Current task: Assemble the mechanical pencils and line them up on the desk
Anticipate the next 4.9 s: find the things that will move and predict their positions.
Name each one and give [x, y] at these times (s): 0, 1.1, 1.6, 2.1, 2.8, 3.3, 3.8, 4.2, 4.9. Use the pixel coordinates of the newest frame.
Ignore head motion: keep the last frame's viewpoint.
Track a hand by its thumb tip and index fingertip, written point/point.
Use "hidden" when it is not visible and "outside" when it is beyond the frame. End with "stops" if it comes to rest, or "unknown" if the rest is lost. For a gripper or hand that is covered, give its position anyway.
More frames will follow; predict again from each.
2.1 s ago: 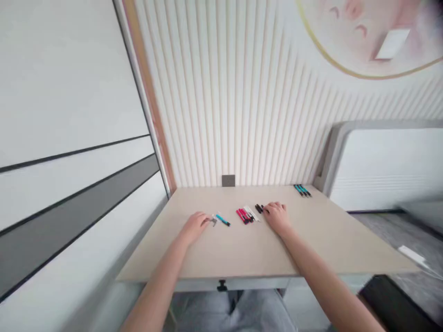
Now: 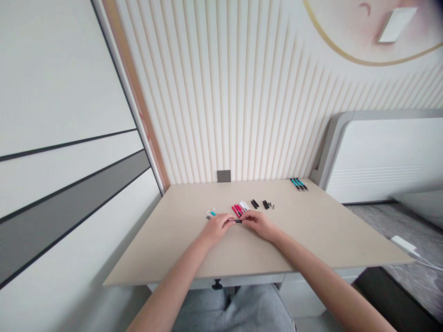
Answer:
black pencil grip: [237, 221] [225, 214] [224, 214] [224, 215] [224, 215] [224, 216] [224, 215] [225, 217] [227, 218]
thin white lead tube: hidden hidden hidden hidden [255, 211] [255, 211] [253, 202] [254, 203] [250, 215]
left hand: [234, 224]/[236, 221] [228, 217]/[227, 214] [226, 217]/[228, 215] [224, 217]/[227, 212] [224, 218]/[225, 216] [224, 218]/[225, 216] [224, 219]/[226, 217] stops
right hand: [243, 222]/[241, 222] [253, 212]/[251, 212] [258, 213]/[256, 214] [260, 212]/[258, 214] [261, 213]/[260, 216] [260, 214]/[257, 213] [261, 208]/[255, 205] [259, 209]/[252, 203] [247, 217]/[247, 218]

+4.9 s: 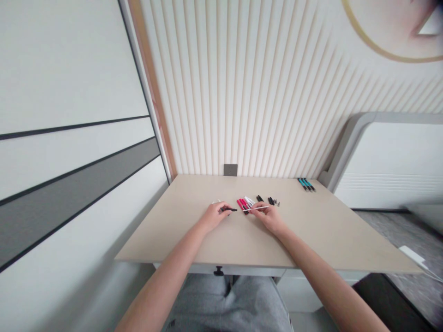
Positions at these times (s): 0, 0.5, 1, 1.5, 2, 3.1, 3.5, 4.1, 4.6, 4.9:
black pencil grip: [231, 209] [232, 212] [233, 212] [233, 211] [233, 211] [232, 212] [231, 211] [223, 202] [213, 197] [218, 201]
thin white lead tube: [255, 208] [252, 212] [247, 215] [246, 213] [244, 212] [243, 213] [242, 212] [235, 202] [224, 197] [229, 200]
left hand: [231, 212]/[232, 211] [232, 214]/[235, 212] [233, 216]/[235, 214] [233, 215]/[234, 213] [233, 213]/[233, 212] [233, 214]/[233, 212] [233, 214]/[233, 211] [225, 204]/[227, 202] [213, 199]/[216, 197] [219, 203]/[221, 202]
right hand: [252, 210]/[252, 211] [250, 214]/[247, 215] [247, 214]/[244, 210] [245, 215]/[243, 217] [247, 214]/[247, 215] [248, 215]/[246, 217] [248, 214]/[247, 216] [250, 213]/[247, 209] [247, 215]/[248, 213] [246, 213]/[248, 212]

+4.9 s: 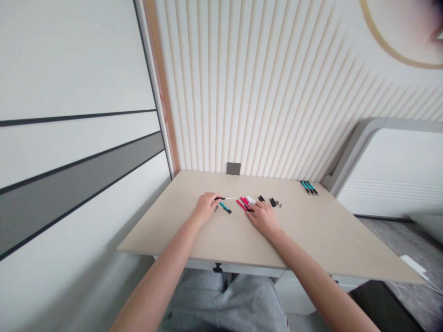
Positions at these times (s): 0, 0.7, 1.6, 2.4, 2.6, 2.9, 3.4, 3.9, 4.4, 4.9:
black pencil grip: [219, 198] [228, 215] [228, 214] [228, 214] [228, 214] [228, 214] [228, 213] [224, 203] [228, 206] [231, 209]
thin white lead tube: [231, 198] [240, 218] [240, 216] [240, 216] [240, 216] [240, 216] [239, 216] [234, 203] [235, 206] [236, 210]
pink pencil barrel: [242, 206] [245, 206] [245, 205] [241, 208] [242, 211] [248, 206] [259, 194] [250, 204] [248, 206] [246, 209]
left hand: [221, 200]/[223, 200] [229, 218]/[230, 214] [212, 200]/[214, 201] [231, 205]/[232, 203] [232, 205]/[232, 201] [231, 205]/[233, 200] [232, 215]/[232, 215] [226, 205]/[226, 205] [230, 208]/[229, 208] [235, 212]/[235, 211]
right hand: [247, 212]/[249, 211] [254, 209]/[252, 210] [254, 209]/[252, 210] [249, 214]/[246, 211] [248, 215]/[244, 212] [252, 209]/[248, 208] [260, 202]/[257, 201] [259, 205]/[258, 203] [256, 207]/[255, 205] [255, 210]/[254, 207]

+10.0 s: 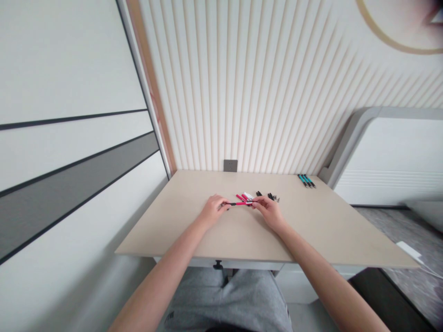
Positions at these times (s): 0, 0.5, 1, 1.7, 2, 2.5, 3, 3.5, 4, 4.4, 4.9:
black pencil grip: [231, 204] [231, 203] [231, 202] [231, 202] [231, 203] [230, 206] [231, 205] [230, 205] [230, 205] [229, 201] [224, 193]
pink pencil barrel: [244, 204] [244, 203] [244, 203] [244, 202] [244, 203] [245, 209] [246, 205] [244, 206] [244, 206] [241, 206] [228, 201]
right hand: [254, 203]/[253, 202] [254, 202]/[252, 205] [252, 206]/[251, 203] [255, 202]/[252, 206] [255, 203]/[251, 205] [257, 207]/[255, 211] [259, 202]/[254, 207] [254, 203]/[254, 214] [253, 204]/[254, 214] [247, 210]/[246, 208] [253, 201]/[249, 202]

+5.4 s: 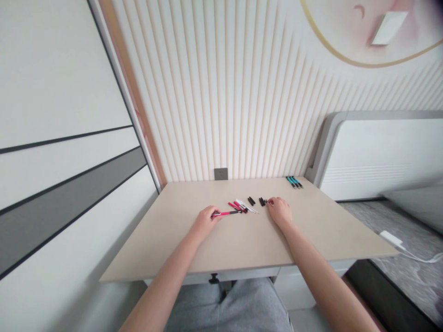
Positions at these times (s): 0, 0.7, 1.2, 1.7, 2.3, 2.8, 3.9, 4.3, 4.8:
right hand: [269, 203]/[268, 203] [246, 208]/[246, 210] [244, 211]/[243, 211] [245, 211]/[245, 213] [247, 209]/[246, 206] [245, 212]/[244, 209] [246, 209]/[249, 224] [245, 210]/[243, 219] [249, 207]/[248, 221]

